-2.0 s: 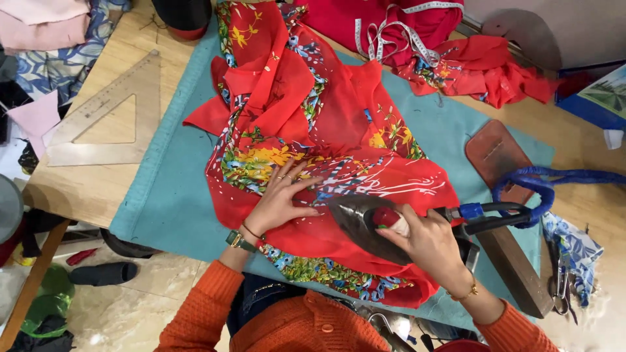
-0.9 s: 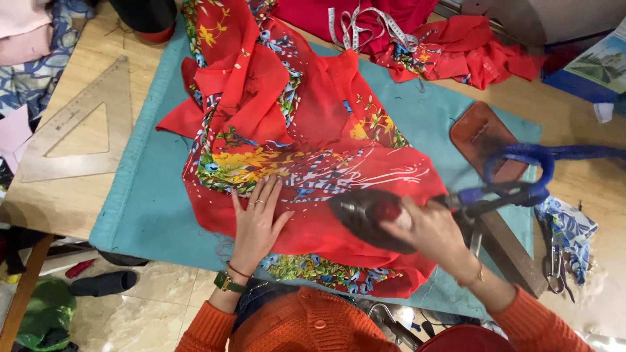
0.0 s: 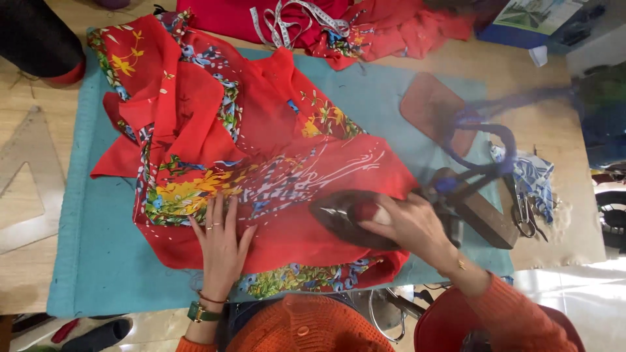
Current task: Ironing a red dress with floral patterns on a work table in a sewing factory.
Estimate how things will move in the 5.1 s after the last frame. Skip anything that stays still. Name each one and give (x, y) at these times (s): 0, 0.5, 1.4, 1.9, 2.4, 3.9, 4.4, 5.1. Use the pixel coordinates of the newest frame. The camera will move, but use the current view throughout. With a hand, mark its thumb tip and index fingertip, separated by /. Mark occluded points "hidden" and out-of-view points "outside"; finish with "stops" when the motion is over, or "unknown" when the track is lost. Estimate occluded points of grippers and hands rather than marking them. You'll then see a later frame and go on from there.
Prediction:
steam iron with red handle and blue hose: (372, 218) (335, 161) (312, 197) (306, 209) (288, 183) (451, 119) (442, 106) (444, 108)
red floral dress: (246, 164) (246, 164) (246, 164) (246, 164) (246, 164) (246, 164) (246, 164) (267, 166)
left hand: (255, 227)/(237, 198) (346, 278)/(357, 244) (334, 284)/(344, 276) (340, 290)/(347, 278) (341, 292)/(347, 279) (319, 237)/(310, 203) (319, 251)/(331, 234) (367, 261)/(362, 257)
right hand: (365, 223)/(380, 202) (319, 155)/(338, 134) (285, 202)/(304, 173) (276, 221)/(295, 192) (250, 183)/(275, 158) (455, 81)/(469, 93) (419, 97)/(426, 76) (420, 165)/(426, 165)

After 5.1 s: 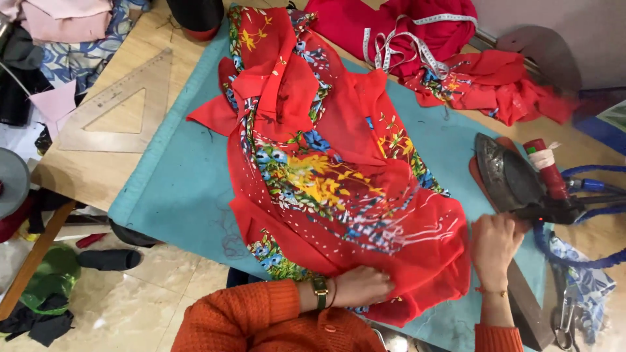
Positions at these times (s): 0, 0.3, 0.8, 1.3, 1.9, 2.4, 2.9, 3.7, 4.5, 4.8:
red floral dress: (325, 168) (326, 170) (333, 168) (317, 179) stops
left hand: (387, 295)/(383, 289) (371, 296)/(373, 290) (253, 147)/(239, 140) (187, 239)/(179, 232) (243, 203)/(239, 190) (244, 149)/(239, 150) (305, 210)/(301, 188) (294, 235)/(294, 229) (257, 217)/(250, 199) (267, 223)/(248, 199)
right hand: (473, 225)/(480, 228) (447, 266)/(441, 269) (398, 277)/(394, 274) (412, 274)/(411, 274) (437, 221)/(442, 216) (440, 178)/(446, 182) (400, 214)/(404, 201) (404, 271)/(411, 262) (385, 261)/(385, 263) (400, 274)/(401, 279)

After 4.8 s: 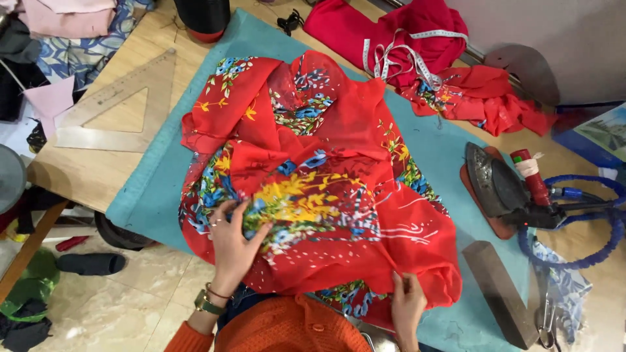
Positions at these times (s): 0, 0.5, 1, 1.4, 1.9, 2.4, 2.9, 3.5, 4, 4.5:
red floral dress: (315, 186) (313, 184) (314, 185) (312, 183) (315, 180) (318, 183) (321, 187) (317, 178) (313, 174) (317, 171)
left hand: (269, 223)/(250, 199) (265, 238)/(245, 213) (266, 218)/(263, 200) (304, 215)/(299, 189) (255, 228)/(233, 195) (303, 280)/(301, 246) (302, 257)/(287, 215) (303, 264)/(280, 207) (360, 202)/(369, 185) (341, 214)/(346, 187)
right hand: (395, 274)/(395, 278) (405, 217)/(408, 211) (380, 209)/(381, 216) (432, 187)/(434, 192) (342, 267)/(351, 235) (383, 282)/(380, 275) (398, 202)/(396, 212) (373, 217)/(374, 196) (358, 255)/(374, 231) (380, 242)/(385, 217)

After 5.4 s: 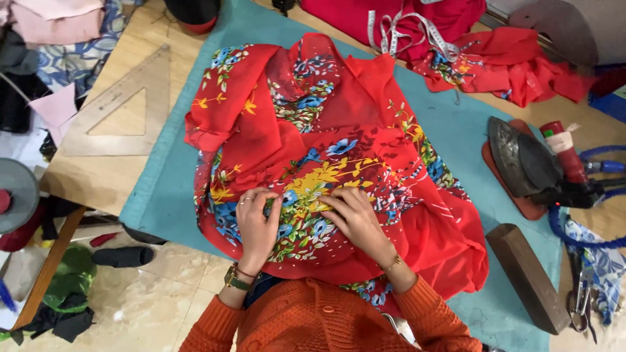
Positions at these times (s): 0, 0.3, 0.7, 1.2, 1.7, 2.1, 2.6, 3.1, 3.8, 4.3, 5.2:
steam iron with red handle and blue hose: (533, 163) (533, 163) (533, 163) (533, 163) (533, 163) (533, 163) (533, 163) (536, 166) (380, 222) (372, 225) (357, 229)
left hand: (281, 199)/(277, 199) (285, 198)/(282, 196) (263, 195)/(259, 181) (316, 237)/(312, 202) (322, 238)/(312, 201) (321, 238)/(313, 200) (372, 254)/(373, 216) (346, 250)/(358, 232) (268, 212)/(272, 189) (282, 225)/(271, 186) (281, 247)/(266, 187)
right hand: (323, 213)/(321, 200) (322, 208)/(322, 207) (352, 209)/(346, 188) (383, 221)/(385, 193) (406, 222)/(409, 190) (389, 233)/(396, 201) (542, 155)/(575, 139) (537, 143)/(550, 127) (365, 232)/(368, 202) (361, 233)/(365, 204) (346, 240)/(349, 206)

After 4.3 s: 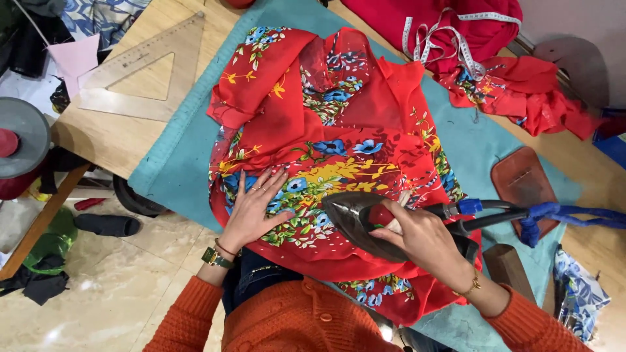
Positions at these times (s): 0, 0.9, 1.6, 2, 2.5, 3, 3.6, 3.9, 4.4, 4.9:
steam iron with red handle and blue hose: (387, 227) (371, 229) (350, 210) (394, 228) (354, 224) (346, 228) (383, 208) (409, 229) (338, 208) (393, 211)
left hand: (295, 214)/(290, 174) (291, 236)/(284, 174) (286, 243)/(278, 174) (285, 241)/(279, 172) (274, 212)/(278, 187) (259, 210)/(266, 179) stops
right hand: (376, 233)/(383, 205) (360, 237)/(367, 205) (335, 207)/(351, 181) (389, 230)/(398, 203) (334, 231)/(344, 202) (323, 223)/(334, 200) (371, 194)/(393, 174) (397, 212)/(416, 194) (314, 208)/(332, 182) (383, 193)/(401, 178)

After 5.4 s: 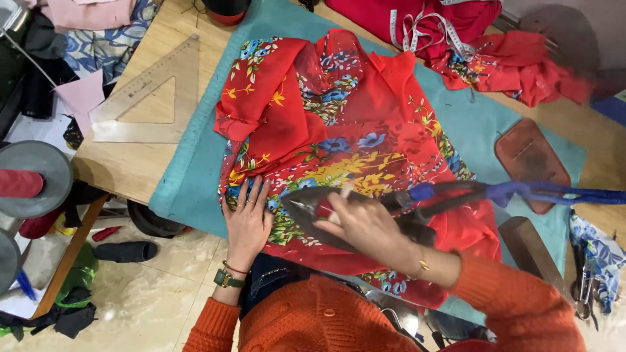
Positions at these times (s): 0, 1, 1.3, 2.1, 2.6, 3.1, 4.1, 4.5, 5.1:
steam iron with red handle and blue hose: (344, 221) (341, 210) (345, 221) (426, 270) (447, 280) (418, 250) (408, 227) (418, 242) (396, 249)
left hand: (264, 209)/(270, 181) (306, 256)/(303, 236) (277, 244)/(278, 242) (302, 196)/(300, 176) (291, 196)/(284, 206) (317, 218)/(312, 200) (331, 229)/(331, 205) (347, 222)/(346, 206) (328, 219)/(327, 207)
right hand: (319, 229)/(334, 207) (311, 207)/(326, 185) (324, 230)/(337, 207) (413, 273)/(423, 245) (443, 283)/(456, 260) (408, 254)/(425, 232) (397, 217)/(419, 203) (412, 240)/(432, 220) (380, 263)/(400, 238)

